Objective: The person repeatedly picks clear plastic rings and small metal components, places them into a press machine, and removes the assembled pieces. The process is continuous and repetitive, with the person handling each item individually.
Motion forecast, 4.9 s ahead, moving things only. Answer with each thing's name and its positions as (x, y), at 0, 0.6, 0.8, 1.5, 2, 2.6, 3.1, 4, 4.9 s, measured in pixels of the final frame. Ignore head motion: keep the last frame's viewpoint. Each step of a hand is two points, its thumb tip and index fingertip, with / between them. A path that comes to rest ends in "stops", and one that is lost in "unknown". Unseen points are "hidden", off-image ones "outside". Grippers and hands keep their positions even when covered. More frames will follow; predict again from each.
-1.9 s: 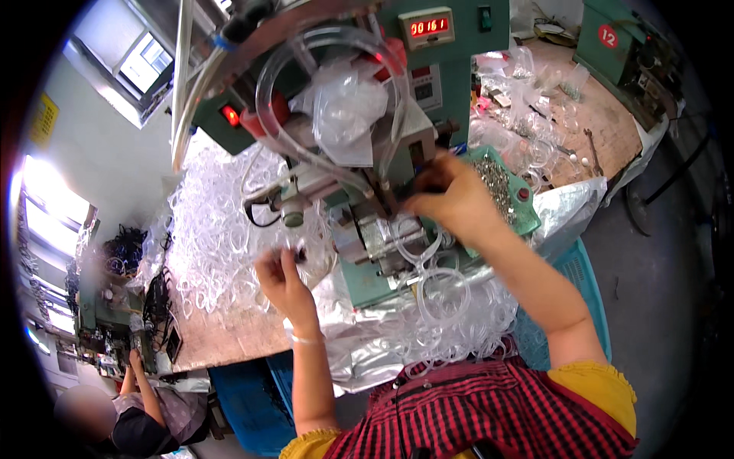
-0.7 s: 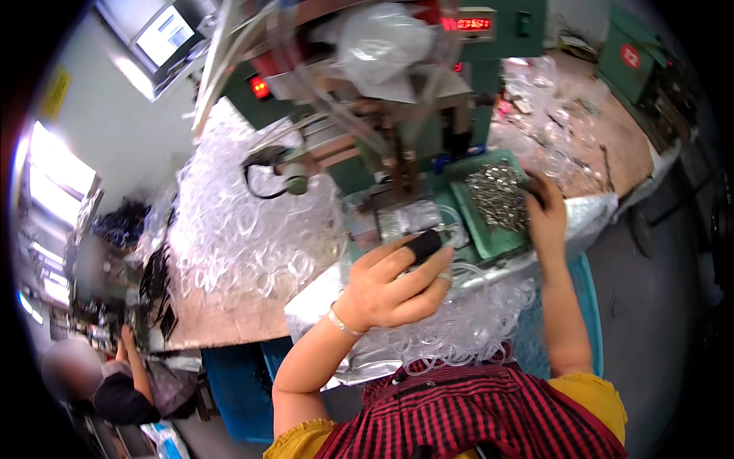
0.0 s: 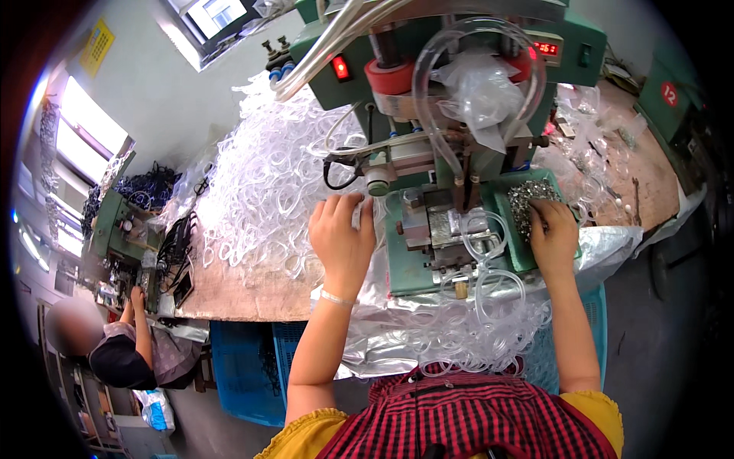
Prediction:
clear plastic eyeglass frame: hidden (348, 254) (347, 231) (396, 211) (482, 242) (506, 252) (506, 252) hidden hidden
clear plastic eyeglass frame: hidden hidden hidden hidden hidden hidden hidden (400, 215) (491, 265)
left hand: (363, 202)/(359, 204) (334, 234)/(339, 239) (340, 219)/(342, 221) (386, 225)/(379, 209) (474, 282)/(476, 278) (302, 196)/(314, 193) (311, 209)/(310, 210) (380, 219)/(373, 211) (344, 279)/(342, 272)
right hand: (537, 211)/(537, 203) (558, 252)/(560, 242) (502, 214)/(501, 195) (480, 225)/(485, 181) (523, 214)/(521, 202) (535, 179)/(532, 172) (577, 239)/(577, 230) (476, 224)/(482, 175) (556, 219)/(556, 211)

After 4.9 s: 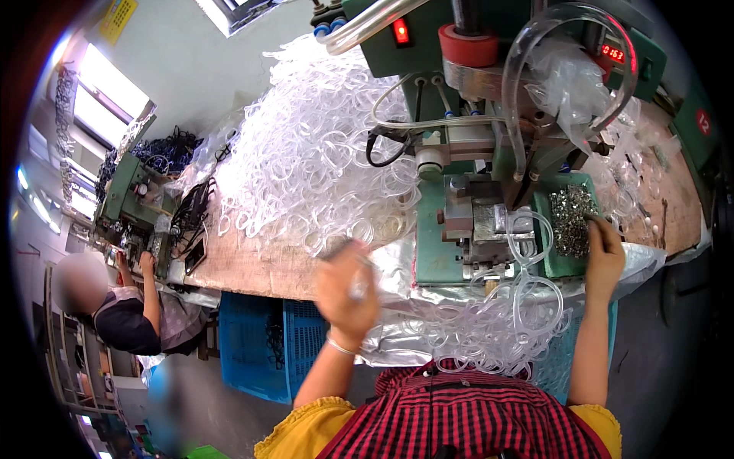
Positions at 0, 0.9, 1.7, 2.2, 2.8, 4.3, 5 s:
clear plastic eyeglass frame: hidden (318, 169) (462, 273) (511, 257) (556, 239) hidden hidden
clear plastic eyeglass frame: hidden hidden hidden hidden hidden (498, 261) (527, 259)
left hand: (369, 265)/(368, 257) (324, 171)/(322, 162) (488, 264)/(482, 271) (493, 296)/(499, 295) (316, 209)/(317, 200) (504, 273)/(499, 284) (350, 214)/(345, 198)
right hand: (589, 225)/(590, 217) (549, 225)/(550, 200) (551, 220)/(553, 199) (561, 209)/(561, 197) (582, 209)/(581, 196) (558, 219)/(561, 200) (578, 214)/(578, 205)

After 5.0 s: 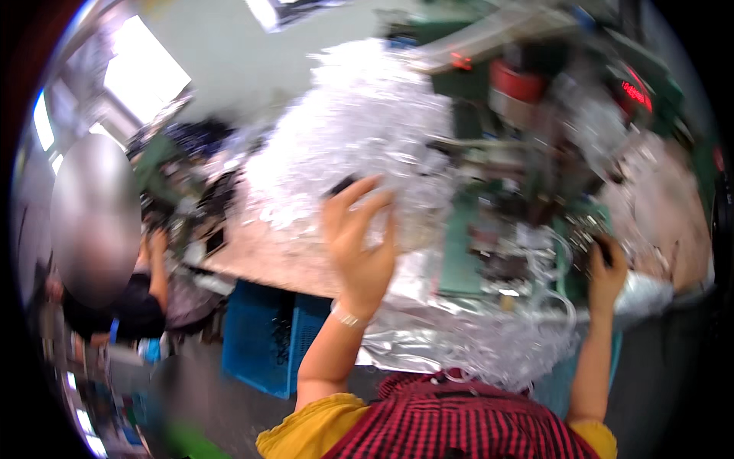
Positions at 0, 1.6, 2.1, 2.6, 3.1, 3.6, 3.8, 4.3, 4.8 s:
clear plastic eyeglass frame: hidden (489, 220) (555, 284) (553, 284) (553, 284) (553, 284) (556, 285) hidden hidden
clear plastic eyeglass frame: hidden hidden hidden hidden hidden hidden (407, 219) (486, 170) (554, 286)
left hand: (399, 212)/(400, 196) (488, 221)/(501, 214) (547, 265)/(555, 290) (483, 311)/(481, 306) (432, 175)/(422, 157) (392, 176)/(389, 170) (405, 219)/(406, 219) (472, 179)/(462, 157) (538, 292)/(541, 296)
right hand: (599, 247)/(600, 238) (567, 263)/(578, 230) (598, 248)/(603, 247) (592, 237)/(593, 230) (592, 259)/(593, 249) (581, 256)/(582, 243) (550, 228)/(562, 202) (553, 234)/(566, 195) (601, 284)/(614, 265)

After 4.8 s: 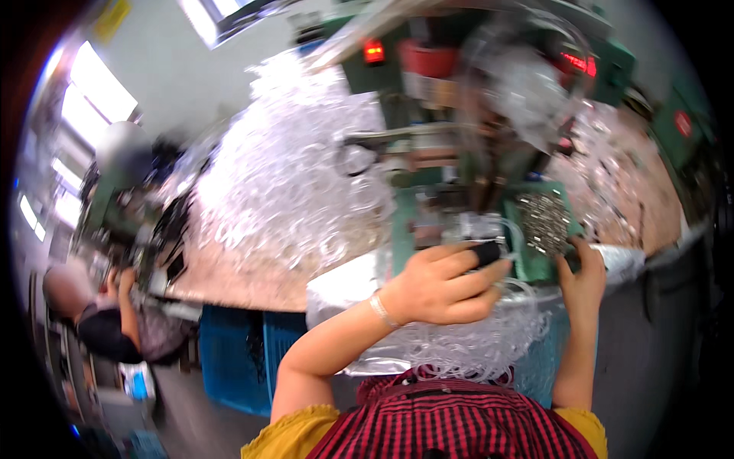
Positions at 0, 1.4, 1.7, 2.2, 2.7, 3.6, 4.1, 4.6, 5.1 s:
clear plastic eyeglass frame: hidden (325, 201) (324, 229) (466, 271) (508, 270) (506, 276) (487, 278) hidden hidden
clear plastic eyeglass frame: hidden hidden hidden hidden hidden hidden (363, 239) (399, 178) (501, 272)
left hand: (488, 282)/(490, 287) (327, 191)/(333, 196) (308, 222)/(310, 219) (471, 287)/(453, 289) (489, 296)/(483, 291) (372, 236)/(368, 230) (361, 236)/(371, 242) (408, 194)/(415, 175) (492, 251)/(511, 277)
right hand: (563, 260)/(573, 239) (516, 219)/(518, 193) (488, 215)/(503, 174) (529, 225)/(537, 188) (550, 238)/(556, 232) (561, 250)/(564, 242) (491, 215)/(501, 187) (496, 228)/(504, 187) (545, 227)/(551, 221)

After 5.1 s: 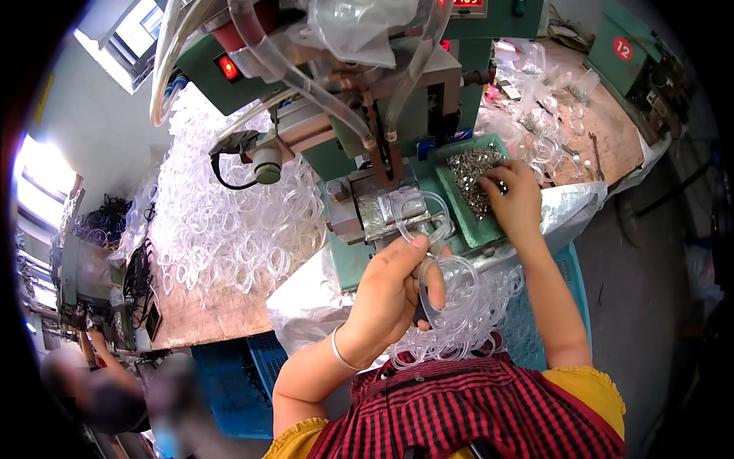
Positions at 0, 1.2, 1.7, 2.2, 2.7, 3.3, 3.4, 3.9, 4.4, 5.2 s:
small silver foil-covered block: hidden hidden (421, 360) (325, 177) (200, 324) (210, 323) stops
clear plastic eyeglass frame: hidden hidden hidden hidden hidden (290, 213) (283, 226) (428, 240) (431, 255) (431, 255)
left hand: (415, 232)/(448, 252) (448, 238)/(452, 225) (424, 380)/(427, 338) (349, 208)/(276, 140) (209, 319)/(191, 322) (298, 212)/(293, 207) (287, 216)/(283, 210) (424, 264)/(423, 271) (262, 250)/(254, 240) (242, 207)/(238, 218)
right hand: (483, 184)/(488, 176) (514, 202)/(512, 191) (411, 189)/(410, 153) (406, 188)/(406, 143) (505, 185)/(502, 162) (527, 209)/(528, 197) (529, 222)/(531, 208) (502, 166)/(505, 159) (491, 170)/(493, 161) (495, 196)/(495, 186)

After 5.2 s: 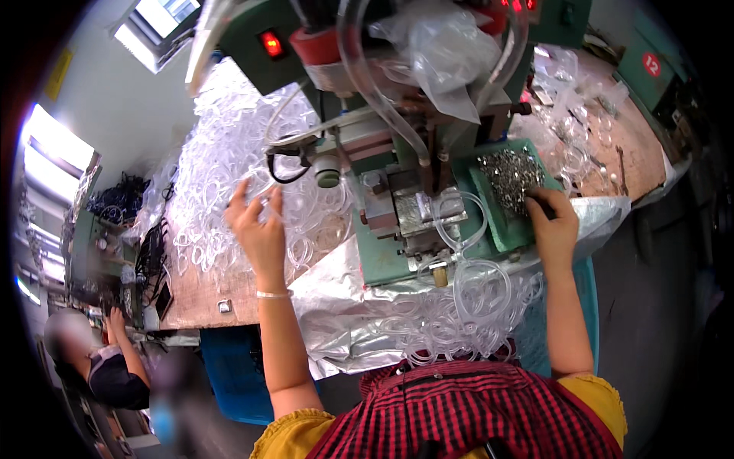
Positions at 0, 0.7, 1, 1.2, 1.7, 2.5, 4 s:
clear plastic eyeglass frame: (262, 193) (281, 211) (412, 250) (465, 248) (478, 252) (478, 252) hidden
clear plastic eyeglass frame: hidden hidden hidden hidden hidden (339, 214) (453, 253)
left hand: (273, 188)/(267, 200) (282, 225)/(262, 209) (416, 253)/(412, 256) (461, 263)/(461, 276) (386, 295)/(389, 292) (349, 229)/(340, 222) (450, 233)/(484, 254)
right hand: (529, 202)/(529, 191) (446, 188)/(450, 142) (474, 206)/(475, 163) (518, 193)/(521, 179) (519, 182)/(517, 175) (572, 231)/(573, 224) (526, 188)/(532, 180)

